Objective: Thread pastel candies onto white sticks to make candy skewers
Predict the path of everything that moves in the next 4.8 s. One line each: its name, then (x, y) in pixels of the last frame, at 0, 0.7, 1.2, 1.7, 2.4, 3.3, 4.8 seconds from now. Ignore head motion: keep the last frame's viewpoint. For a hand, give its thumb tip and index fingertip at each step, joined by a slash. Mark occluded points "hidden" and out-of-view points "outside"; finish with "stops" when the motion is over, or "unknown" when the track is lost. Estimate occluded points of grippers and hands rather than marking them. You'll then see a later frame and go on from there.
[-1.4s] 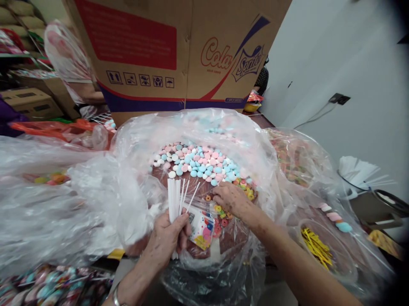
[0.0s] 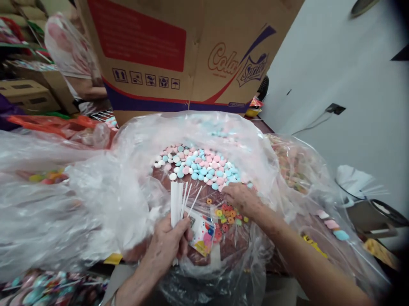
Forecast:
right hand: (228, 194)/(226, 200) (212, 202)/(210, 204) (217, 205)/(216, 208) (222, 190)/(218, 188) (209, 188)/(207, 192) (201, 190)/(197, 189) (204, 188)/(201, 183)

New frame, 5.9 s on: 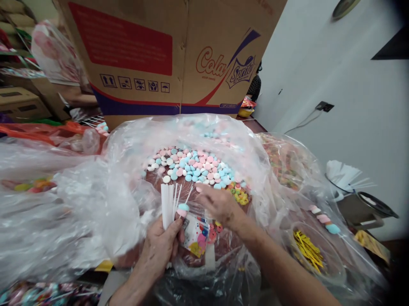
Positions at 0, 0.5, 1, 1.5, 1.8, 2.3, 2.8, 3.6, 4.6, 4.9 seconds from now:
orange ring candy: hidden hidden hidden hidden hidden (200, 193) (196, 196) (188, 202) stops
left hand: (184, 215)/(179, 234) (182, 217)/(179, 235) (183, 217)/(179, 232) (183, 218)/(180, 233) (185, 218)/(180, 230) (189, 219)/(185, 228) (187, 219)/(183, 230) stops

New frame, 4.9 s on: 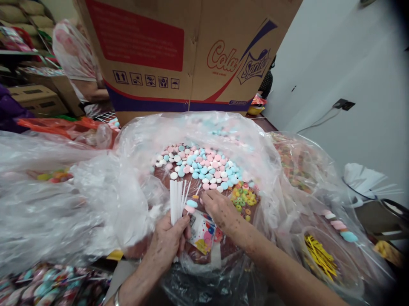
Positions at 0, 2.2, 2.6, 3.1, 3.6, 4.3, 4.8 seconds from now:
right hand: (205, 202)/(202, 205) (196, 206)/(183, 198) (232, 192)/(230, 196) (233, 199)/(232, 203) (222, 199)/(221, 203) (207, 189)/(208, 186) (207, 200)/(196, 197)

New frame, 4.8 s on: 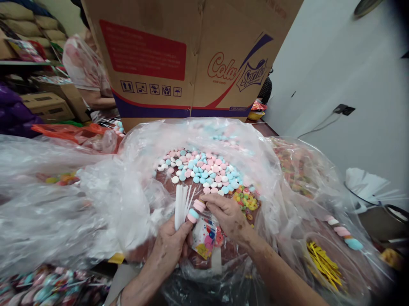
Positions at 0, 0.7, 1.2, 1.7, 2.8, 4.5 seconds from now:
right hand: (208, 204)/(197, 201) (221, 200)/(218, 202) (217, 193)/(211, 194) (221, 193)/(215, 193) (217, 190)/(219, 188) (201, 201)/(192, 192)

